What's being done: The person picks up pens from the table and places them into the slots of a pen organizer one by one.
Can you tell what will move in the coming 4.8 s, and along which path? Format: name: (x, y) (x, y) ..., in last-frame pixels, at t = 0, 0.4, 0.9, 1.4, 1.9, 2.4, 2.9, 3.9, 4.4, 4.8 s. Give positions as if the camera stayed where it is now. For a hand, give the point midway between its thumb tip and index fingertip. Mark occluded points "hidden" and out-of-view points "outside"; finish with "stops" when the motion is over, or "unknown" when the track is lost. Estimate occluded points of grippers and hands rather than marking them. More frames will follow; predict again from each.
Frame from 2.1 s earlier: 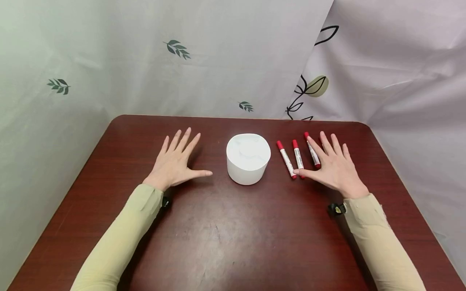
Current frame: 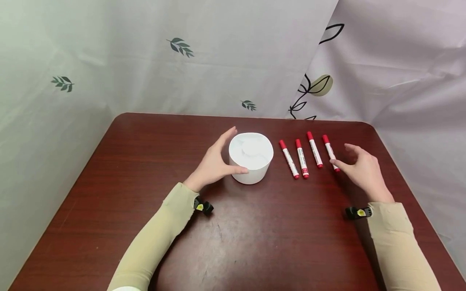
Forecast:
red and white marker: (331, 153) (331, 153) (331, 152) (334, 150) (343, 147) (344, 136) (329, 124) (280, 138) (270, 145) (267, 142)
right hand: (340, 152) (337, 158) (335, 163) (342, 157) (358, 147) (364, 135) (352, 117) (288, 123) (270, 134) (271, 133)

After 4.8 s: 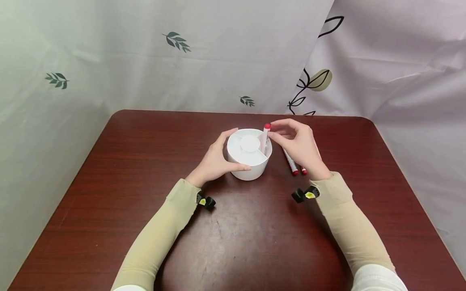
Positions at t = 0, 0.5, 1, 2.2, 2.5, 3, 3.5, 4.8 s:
red and white marker: (265, 139) (260, 135) (245, 128) stops
red and white marker: (315, 147) (315, 147) (315, 147) (315, 147) (314, 145) (318, 139) (313, 135) (300, 127)
right hand: (269, 130) (290, 135) (308, 134) (318, 146) (316, 150) (320, 145) (321, 139) (310, 114)

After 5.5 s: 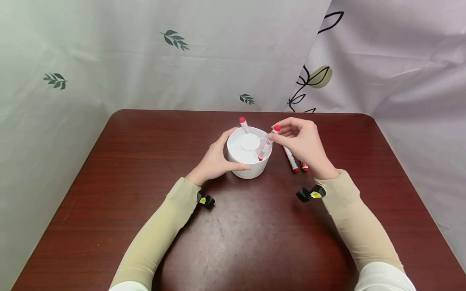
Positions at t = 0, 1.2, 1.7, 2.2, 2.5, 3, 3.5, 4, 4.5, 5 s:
red and white marker: (269, 143) (251, 126) stops
red and white marker: (304, 167) (304, 167) (304, 167) (304, 167) (304, 167) (301, 152) (304, 143) (306, 138) (303, 137) (302, 138)
right hand: (270, 132) (296, 132) (314, 127) (305, 146) (301, 154) (302, 156) (309, 149) (311, 143) (309, 141) (310, 133)

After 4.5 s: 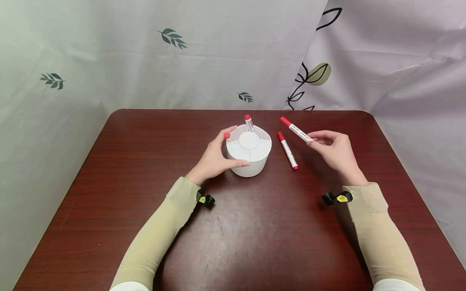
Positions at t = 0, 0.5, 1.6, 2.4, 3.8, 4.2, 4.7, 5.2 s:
red and white marker: (229, 137) (229, 137) (229, 137) (229, 137) (229, 143) (235, 151) (238, 153) (246, 156)
red and white marker: (250, 124) (250, 124) (250, 124) (250, 124) (245, 124) (237, 128) (233, 130) (231, 135)
red and white marker: (300, 133) (298, 132) (295, 127) (272, 142) (266, 143) (263, 133) (261, 130) (254, 126)
right hand: (308, 138) (309, 131) (308, 121) (275, 134) (274, 134) (283, 132) (293, 130) (296, 133)

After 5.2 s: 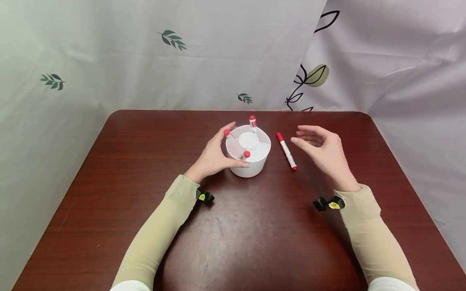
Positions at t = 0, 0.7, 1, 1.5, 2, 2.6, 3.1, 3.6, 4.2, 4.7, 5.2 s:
red and white marker: (287, 151) (287, 151) (287, 151) (287, 147) (288, 147) (292, 144) (301, 141) (312, 135) (328, 127) hidden hidden
right hand: (294, 133) (291, 149) (288, 153) (287, 157) (290, 156) (297, 149) (307, 138) (315, 129) (320, 123) (297, 128) (279, 137)

